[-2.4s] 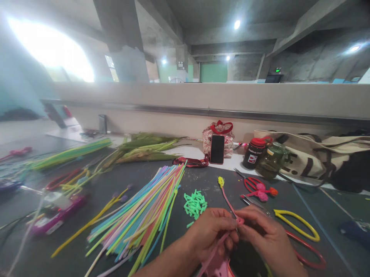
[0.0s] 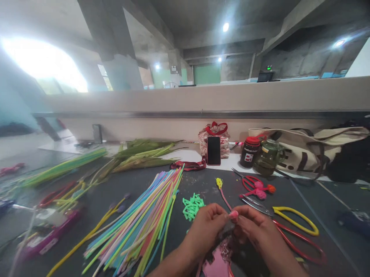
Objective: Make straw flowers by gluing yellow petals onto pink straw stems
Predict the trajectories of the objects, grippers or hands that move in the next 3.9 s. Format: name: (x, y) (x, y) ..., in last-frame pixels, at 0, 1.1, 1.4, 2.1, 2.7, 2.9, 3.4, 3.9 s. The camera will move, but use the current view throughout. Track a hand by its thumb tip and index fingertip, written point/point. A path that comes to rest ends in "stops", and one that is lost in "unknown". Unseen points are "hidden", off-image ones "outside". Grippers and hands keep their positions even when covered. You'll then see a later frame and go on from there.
pink straw stem with knotted tip: (223, 229) (224, 229) (224, 231) (233, 228) (231, 225) (232, 224) (230, 222) (228, 222)
left hand: (232, 214)/(226, 222) (236, 221)/(228, 225) (236, 226)/(229, 228) (241, 226)/(231, 231) (239, 226)/(231, 230) (237, 225)/(230, 229) (239, 225)/(230, 226) (237, 221)/(230, 228)
right hand: (234, 216)/(232, 217) (234, 219)/(233, 220) (237, 216)/(234, 223) (234, 224)/(234, 227) (233, 223)/(234, 227) (233, 224)/(234, 227) (233, 222)/(232, 225) (232, 224)/(230, 225)

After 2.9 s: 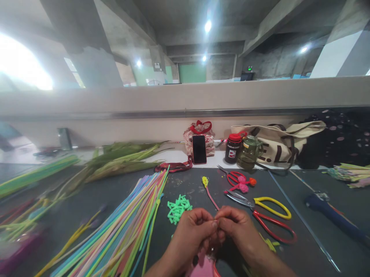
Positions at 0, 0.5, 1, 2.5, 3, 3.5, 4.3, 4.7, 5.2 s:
pink straw stem with knotted tip: (214, 223) (213, 221) (211, 221) (194, 240) (193, 238) (192, 236) (193, 230) stops
orange and pink straw flower bunch: (244, 184) (244, 184) (244, 184) (244, 184) (240, 181) (239, 172) (226, 183) (221, 186) (217, 185)
left hand: (219, 223)/(213, 228) (221, 223)/(213, 225) (219, 220)/(213, 227) (213, 213)/(207, 222) (212, 211)/(206, 219) (209, 208)/(206, 215) (210, 207)/(204, 215) (209, 206)/(205, 213) (209, 205)/(205, 212)
right hand: (216, 223)/(217, 226) (216, 220)/(215, 224) (215, 223)/(213, 224) (229, 206)/(224, 198) (246, 178)/(248, 178) (243, 170)/(244, 170) (226, 183)/(226, 185) (222, 187)/(219, 179) (220, 191)/(215, 184)

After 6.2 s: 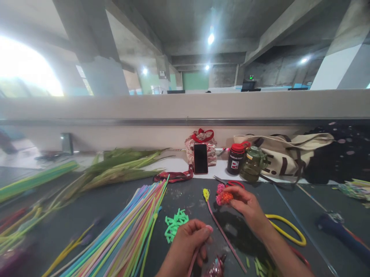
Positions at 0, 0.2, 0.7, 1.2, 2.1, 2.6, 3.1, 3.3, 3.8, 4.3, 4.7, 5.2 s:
pink straw stem with knotted tip: (195, 252) (196, 253) (196, 253) (197, 251) (194, 269) (192, 274) outside outside outside outside outside outside
orange and pink straw flower bunch: (224, 196) (224, 195) (226, 196) (229, 196) (247, 189) (238, 191) stops
left hand: (211, 226)/(207, 234) (211, 226)/(207, 233) (212, 227)/(207, 234) (212, 227)/(207, 235) (214, 231)/(210, 238) (214, 230)/(212, 237) (213, 232)/(210, 238) (215, 241)/(210, 254) (218, 258)/outside (197, 235)/(193, 244) (190, 221)/(189, 229) (188, 221)/(185, 229)
right hand: (229, 202)/(224, 193) (231, 199)/(226, 190) (234, 196)/(228, 187) (240, 192)/(231, 185) (242, 202)/(239, 197) (227, 214)/(223, 217) (213, 232)/(207, 234) (214, 242)/(210, 242) (216, 260)/(216, 264) (219, 229)/(214, 230) (219, 228)/(223, 228) (228, 219)/(227, 227)

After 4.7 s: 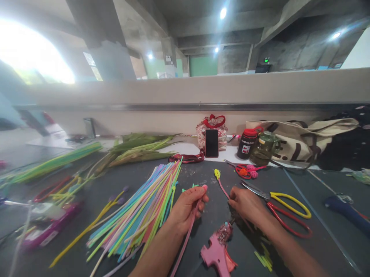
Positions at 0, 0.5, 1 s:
right hand: (229, 200)/(232, 200) (238, 193)/(237, 199) outside/(227, 259)

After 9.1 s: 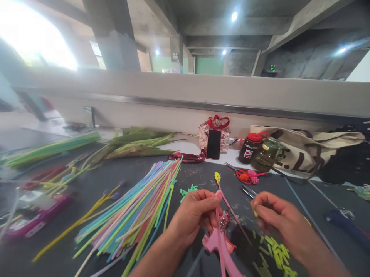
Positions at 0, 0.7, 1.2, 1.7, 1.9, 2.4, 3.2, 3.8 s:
pink straw stem with knotted tip: (220, 235) (217, 221) (218, 222) (217, 221) (217, 221) (216, 221) stops
small yellow straw petal: (256, 214) (223, 196) (222, 195) stops
right hand: (253, 208)/(257, 214) (223, 194)/(225, 198) (223, 195)/(223, 198) (221, 195)/(220, 196) (219, 195)/(218, 196) (221, 190)/(217, 189) (221, 194)/(220, 202) (223, 187)/(219, 193)

